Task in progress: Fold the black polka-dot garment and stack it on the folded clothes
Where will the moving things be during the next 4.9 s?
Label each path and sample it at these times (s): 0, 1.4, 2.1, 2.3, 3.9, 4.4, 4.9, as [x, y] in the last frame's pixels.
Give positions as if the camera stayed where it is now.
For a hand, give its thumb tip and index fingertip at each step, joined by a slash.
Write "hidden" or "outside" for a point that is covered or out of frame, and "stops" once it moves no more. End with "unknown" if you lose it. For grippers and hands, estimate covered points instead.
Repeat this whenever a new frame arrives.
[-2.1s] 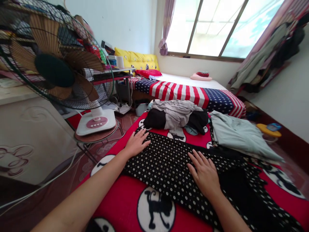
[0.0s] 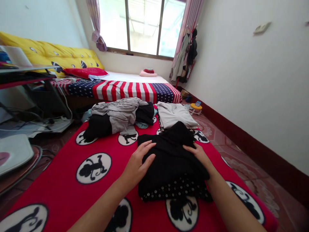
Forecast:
black polka-dot garment: [171, 162] [174, 165] [175, 165] [176, 164] [183, 163] [195, 121] [183, 95]
left hand: [154, 154]/[156, 144] [170, 184]/[177, 182] [169, 188]/[179, 173] [169, 187]/[178, 173] [150, 165]/[157, 155] [156, 170]/[161, 161] [159, 175]/[162, 163]
right hand: [182, 145]/[182, 141] [190, 133]/[189, 132] [191, 148]/[197, 145] [194, 163]/[196, 154] [179, 155]/[180, 153] [208, 87]/[213, 85] [188, 97]/[186, 98]

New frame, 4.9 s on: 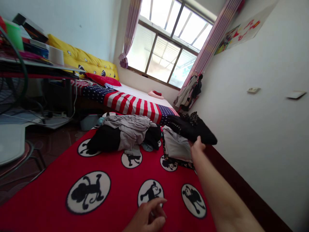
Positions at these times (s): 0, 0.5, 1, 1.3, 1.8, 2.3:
black polka-dot garment: [192, 129] [184, 145] stops
light grey garment: [130, 130] [130, 130] [130, 130] [135, 128] [138, 131] [138, 195]
left hand: [165, 221]/[167, 203] [160, 216]/[164, 213] [141, 161]/[148, 156] [134, 133]/[136, 123] [145, 154]/[146, 152] outside
right hand: [200, 135]/[197, 134] [159, 172]/[157, 170] [155, 174]/[152, 173] [155, 173]/[153, 172] [158, 171]/[155, 171] [154, 185]/[158, 174]

